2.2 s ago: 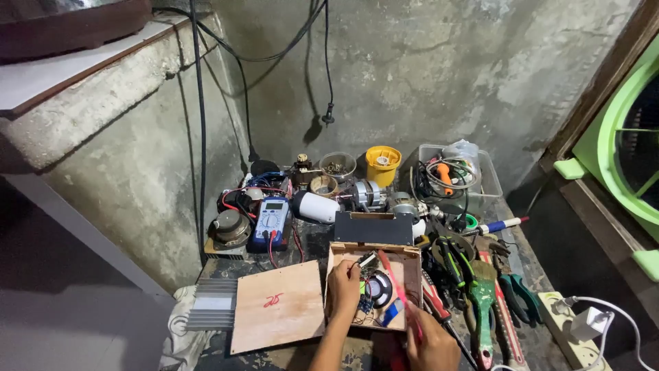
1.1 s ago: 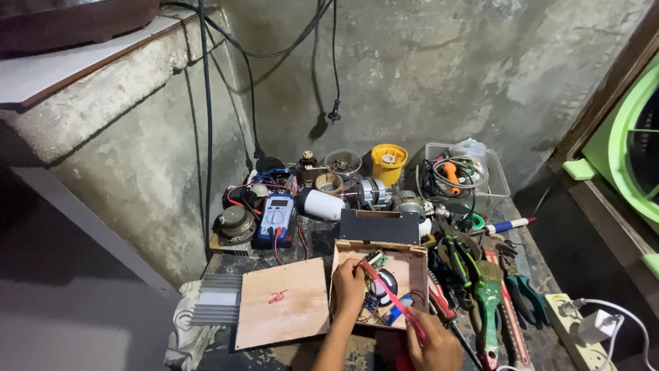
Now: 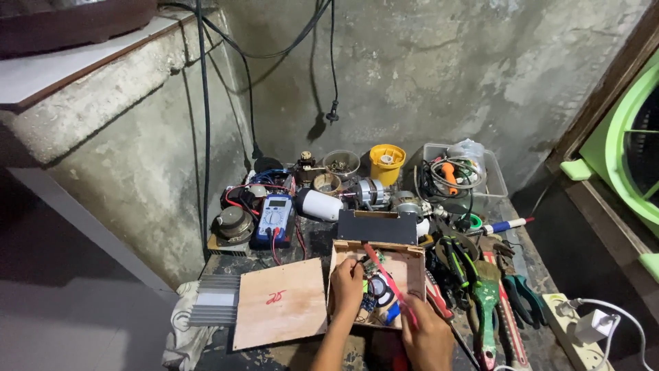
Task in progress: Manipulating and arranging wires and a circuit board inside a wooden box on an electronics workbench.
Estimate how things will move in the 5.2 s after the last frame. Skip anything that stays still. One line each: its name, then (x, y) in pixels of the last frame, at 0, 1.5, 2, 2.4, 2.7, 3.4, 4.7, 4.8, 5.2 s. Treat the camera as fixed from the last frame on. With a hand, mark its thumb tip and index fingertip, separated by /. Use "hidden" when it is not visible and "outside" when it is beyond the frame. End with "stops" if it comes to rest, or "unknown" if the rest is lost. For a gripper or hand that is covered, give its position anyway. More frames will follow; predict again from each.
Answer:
red toothbrush: (391, 283) (398, 310) (401, 309) (413, 301) (387, 305) (390, 307) hidden hidden (384, 308)
small green circuit board: (369, 259) (372, 259) (373, 260) (377, 263) (363, 257) (361, 262) (349, 267) stops
blue circuit board with wires: (368, 303) (368, 303) (368, 303) (368, 303) (368, 303) (368, 303) hidden hidden (356, 275)
left hand: (356, 266)/(357, 273) (357, 263)/(361, 269) (359, 263)/(362, 270) (362, 268)/(365, 262) (350, 266)/(357, 265) (353, 271)/(359, 276) (350, 286)/(348, 285) (347, 283)/(348, 284) (345, 274)/(351, 270)
right hand: (402, 310)/(402, 298) (411, 335)/(409, 326) (416, 335)/(413, 325) (425, 333)/(422, 322) (399, 336)/(397, 323) (399, 332)/(398, 320) unknown

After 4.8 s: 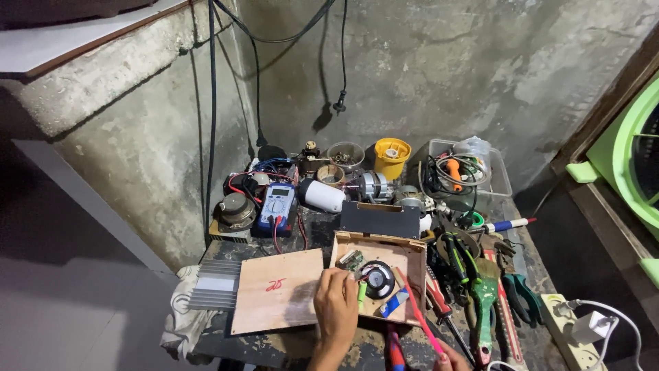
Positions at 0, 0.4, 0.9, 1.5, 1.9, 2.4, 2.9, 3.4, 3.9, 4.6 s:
red toothbrush: hidden (384, 302) (411, 301) (409, 289) (405, 290) (391, 288) (400, 285) (393, 287) (393, 297) (382, 305)
left hand: (349, 276)/(351, 277) (347, 267)/(353, 263) (371, 282)/(362, 265) (370, 280)/(363, 264) (370, 279)/(362, 265) (370, 278)/(362, 264) (369, 279)/(364, 266) (370, 279)/(364, 266) (369, 283)/(363, 263) (363, 286)/(358, 261)

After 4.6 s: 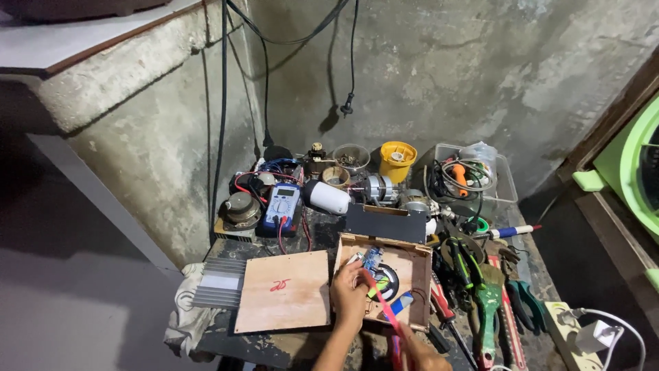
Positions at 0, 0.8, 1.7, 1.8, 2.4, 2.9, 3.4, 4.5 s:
red toothbrush: (386, 308) (396, 291) (398, 286) (395, 285) (391, 294) (392, 296) (391, 297) (383, 304)
right hand: (403, 353)/(399, 318) (406, 320)/(406, 296) (405, 315)/(406, 291) (402, 310)/(403, 290) (394, 321)/(399, 303) (396, 324)/(398, 309) (396, 323)/(398, 307) (390, 334)/(393, 315)

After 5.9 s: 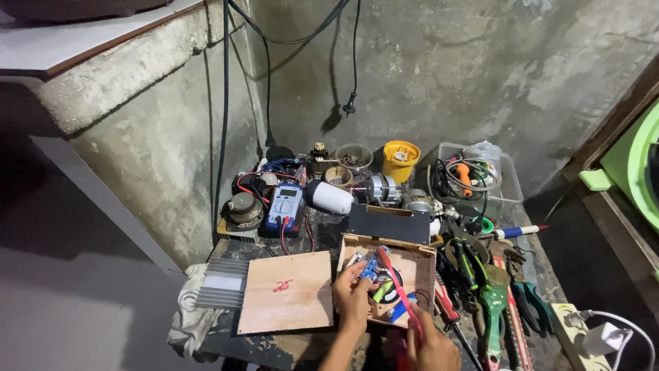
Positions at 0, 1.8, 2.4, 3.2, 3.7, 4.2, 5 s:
red toothbrush: (401, 290) hidden (391, 301) (400, 309) (402, 310) (407, 309) (399, 302)
blue circuit board with wires: (371, 269) (383, 273) stops

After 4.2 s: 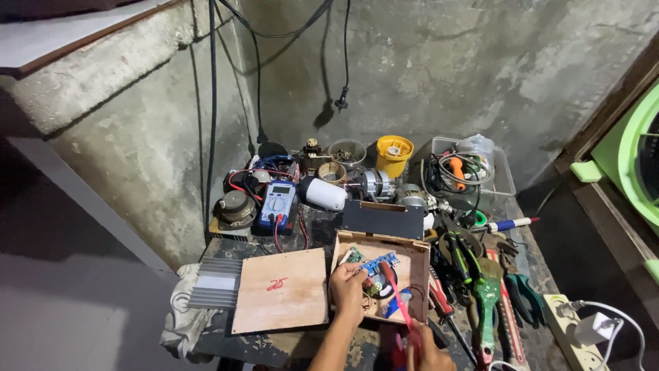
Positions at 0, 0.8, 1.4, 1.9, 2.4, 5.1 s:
red toothbrush: (402, 303) (394, 296) (394, 304) (394, 302) (399, 294) (400, 286)

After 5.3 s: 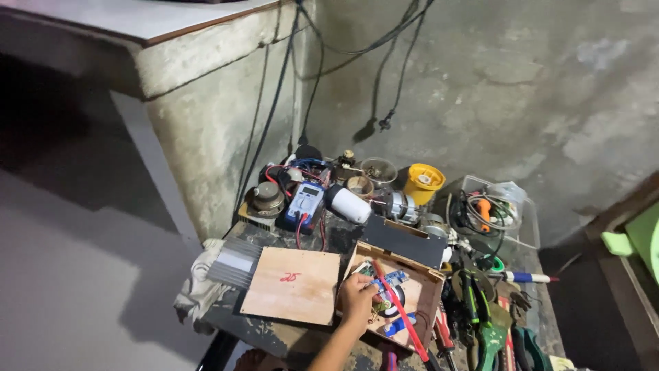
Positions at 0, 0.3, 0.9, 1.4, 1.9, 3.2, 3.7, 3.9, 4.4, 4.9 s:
red toothbrush: (402, 310) (395, 304) (405, 318) (403, 323) (408, 314) (394, 321) (395, 321) (394, 311) (401, 323) (387, 326)

